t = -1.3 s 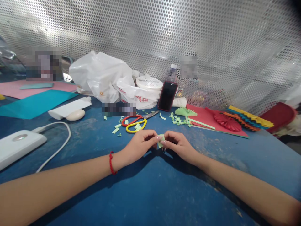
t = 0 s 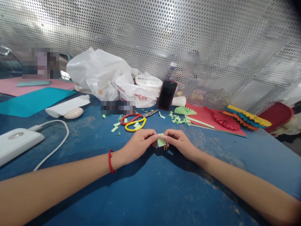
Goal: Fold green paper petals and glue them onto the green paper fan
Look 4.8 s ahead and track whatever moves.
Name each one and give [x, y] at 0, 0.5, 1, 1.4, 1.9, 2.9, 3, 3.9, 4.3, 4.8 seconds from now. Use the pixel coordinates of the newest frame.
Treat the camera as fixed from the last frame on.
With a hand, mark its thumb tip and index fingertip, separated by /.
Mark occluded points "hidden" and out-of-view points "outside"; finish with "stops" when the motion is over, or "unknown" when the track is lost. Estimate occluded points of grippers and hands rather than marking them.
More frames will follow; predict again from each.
right hand: [162, 137]/[165, 143] [161, 136]/[164, 144] [160, 136]/[164, 143] [161, 136]/[164, 143] [161, 135]/[164, 144] [161, 137]/[166, 144] [161, 137]/[166, 144] [162, 138]/[165, 140] [162, 137]/[164, 139] [161, 143]/[166, 143]

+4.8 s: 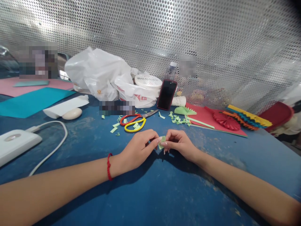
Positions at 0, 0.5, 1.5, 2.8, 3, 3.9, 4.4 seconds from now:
small green paper piece: [162, 142] [161, 155] [159, 148] [157, 143] [155, 139] [159, 141] [158, 145]
left hand: [162, 138]/[157, 148] [165, 143]/[156, 154] [162, 139]/[154, 148] [160, 134]/[155, 143] [160, 131]/[153, 139] [161, 133]/[154, 142] [161, 135]/[156, 143]
right hand: [161, 144]/[166, 144] [163, 150]/[164, 154] [162, 146]/[161, 145] [161, 156]/[165, 156] [162, 157]/[164, 156] [160, 146]/[169, 141] [160, 145]/[163, 148]

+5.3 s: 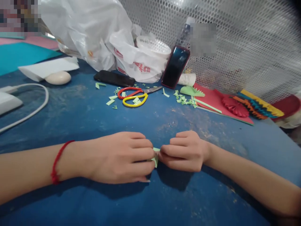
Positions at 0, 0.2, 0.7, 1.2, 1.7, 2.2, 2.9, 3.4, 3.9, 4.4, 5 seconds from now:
small green paper piece: [156, 157] [152, 158] [151, 155] [151, 154] [151, 154] [151, 155] [149, 157] [151, 160] [151, 160] [153, 158] [152, 156]
left hand: [148, 176]/[148, 168] [140, 170]/[146, 164] [135, 170]/[137, 166] [135, 168]/[140, 167] [136, 168]/[142, 165] [134, 171]/[142, 171] [135, 173]/[132, 174] [136, 180]/[132, 178] [135, 178]/[129, 175] [130, 190]/[153, 171] [129, 202]/[156, 165]
right hand: [159, 159]/[166, 159] [158, 156]/[159, 156] [158, 158]/[156, 162] [156, 161]/[154, 163] [160, 160]/[155, 162] [156, 158]/[158, 160] [152, 157]/[156, 159] [152, 157]/[157, 160] [153, 158]/[157, 159] [153, 156]/[157, 158] [152, 156]/[157, 158]

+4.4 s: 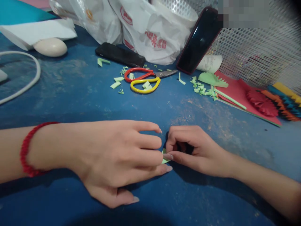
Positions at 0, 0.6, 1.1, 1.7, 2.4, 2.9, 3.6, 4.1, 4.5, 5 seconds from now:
left hand: [138, 193]/[165, 173] [136, 207]/[169, 167] [140, 209]/[163, 175] [139, 218]/[161, 177] [135, 212]/[169, 172] [143, 210]/[169, 168] [140, 218]/[171, 169] [139, 209]/[170, 169] [139, 210]/[170, 167] [143, 208]/[171, 170]

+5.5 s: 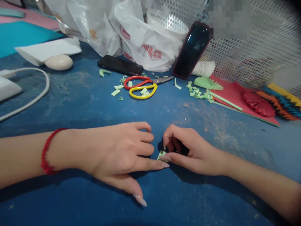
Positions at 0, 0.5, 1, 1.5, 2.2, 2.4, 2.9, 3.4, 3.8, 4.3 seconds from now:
small green paper piece: [161, 155] [161, 156] [164, 156] [164, 156] [160, 165] [159, 161] [145, 139] [143, 117] [145, 120] [144, 119]
left hand: [142, 203]/[166, 167] [141, 201]/[166, 166] [145, 197]/[166, 166] [147, 195]/[161, 166] [144, 190]/[159, 187] [150, 143]/[150, 152] [153, 128]/[144, 141] [150, 105]/[145, 126] [148, 110]/[145, 125] [148, 112]/[146, 125]
right hand: [163, 159]/[168, 151] [165, 156]/[165, 154] [171, 155]/[160, 138] [185, 216]/[179, 156] [177, 208]/[167, 169] [167, 172]/[161, 158] [151, 140]/[153, 144] [145, 118]/[147, 114] [148, 114]/[151, 115] [151, 111]/[150, 115]

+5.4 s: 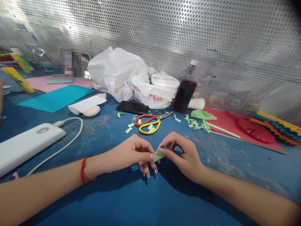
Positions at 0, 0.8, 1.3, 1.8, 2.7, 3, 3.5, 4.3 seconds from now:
left hand: [161, 158]/[156, 163] [158, 156]/[157, 161] [154, 160]/[156, 164] [154, 161]/[158, 166] [155, 162]/[158, 168] [156, 163]/[157, 169] [156, 165]/[157, 170] [158, 161]/[158, 169]
right hand: [161, 149]/[161, 148] [157, 155]/[161, 156] [155, 157]/[159, 154] [156, 156]/[160, 154] [156, 155]/[161, 155] [157, 154]/[161, 154] [156, 156]/[162, 155] [157, 156]/[164, 149]

